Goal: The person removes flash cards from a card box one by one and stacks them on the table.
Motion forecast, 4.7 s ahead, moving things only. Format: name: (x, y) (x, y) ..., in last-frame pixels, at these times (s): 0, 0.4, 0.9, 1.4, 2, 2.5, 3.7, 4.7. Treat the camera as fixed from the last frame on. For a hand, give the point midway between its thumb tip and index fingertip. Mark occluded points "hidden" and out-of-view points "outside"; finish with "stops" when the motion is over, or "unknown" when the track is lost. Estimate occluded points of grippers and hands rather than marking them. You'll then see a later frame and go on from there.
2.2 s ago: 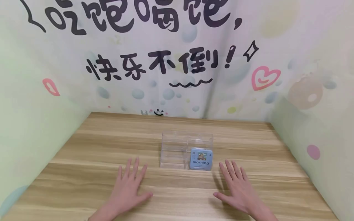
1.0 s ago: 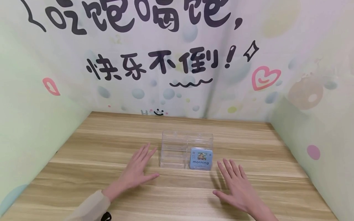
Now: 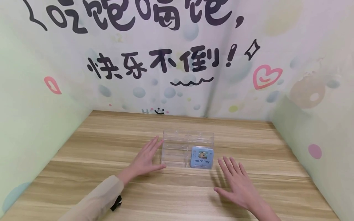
right hand: (215, 173) (215, 173) (215, 172) (214, 169) (214, 162) (214, 158) (211, 155) (213, 153)

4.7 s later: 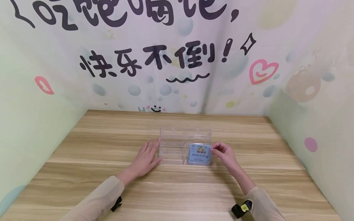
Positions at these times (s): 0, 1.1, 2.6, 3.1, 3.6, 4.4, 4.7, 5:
blue "morning" flash card: (200, 153) (203, 153) (213, 177) (215, 183) (214, 185) (212, 186) stops
right hand: (211, 150) (214, 148) (221, 167) (223, 173) (221, 176) stops

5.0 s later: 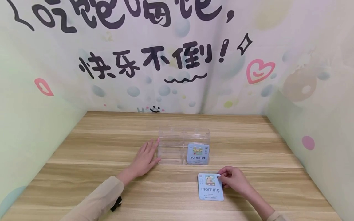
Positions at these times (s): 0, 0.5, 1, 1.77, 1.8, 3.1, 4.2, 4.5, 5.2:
right hand: (218, 177) (217, 177) (216, 178) (219, 176) (219, 176) (214, 161) (210, 151) (209, 150) (208, 149)

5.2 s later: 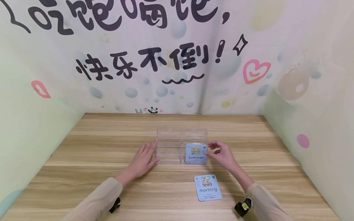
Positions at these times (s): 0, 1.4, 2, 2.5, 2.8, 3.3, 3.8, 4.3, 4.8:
blue "summer" flash card: (196, 154) (196, 153) (196, 153) (197, 152) (197, 152) (198, 153) (199, 158) (202, 162) (204, 166)
right hand: (206, 149) (204, 147) (204, 146) (206, 145) (207, 144) (208, 145) (210, 150) (211, 153) (212, 156)

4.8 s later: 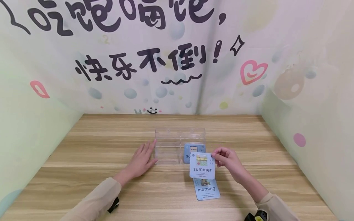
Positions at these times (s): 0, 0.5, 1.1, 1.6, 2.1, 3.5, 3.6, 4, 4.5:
blue "summer" flash card: (202, 166) (204, 170) (206, 176) (206, 180) (206, 185) stops
right hand: (211, 155) (211, 159) (212, 165) (212, 169) (212, 173) (211, 176) (212, 175) (214, 172) (214, 167)

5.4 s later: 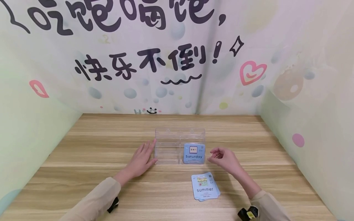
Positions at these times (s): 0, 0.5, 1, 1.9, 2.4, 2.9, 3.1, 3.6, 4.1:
right hand: (209, 156) (206, 150) (204, 149) (201, 147) (202, 147) (204, 144) (204, 144) (206, 142) (208, 145)

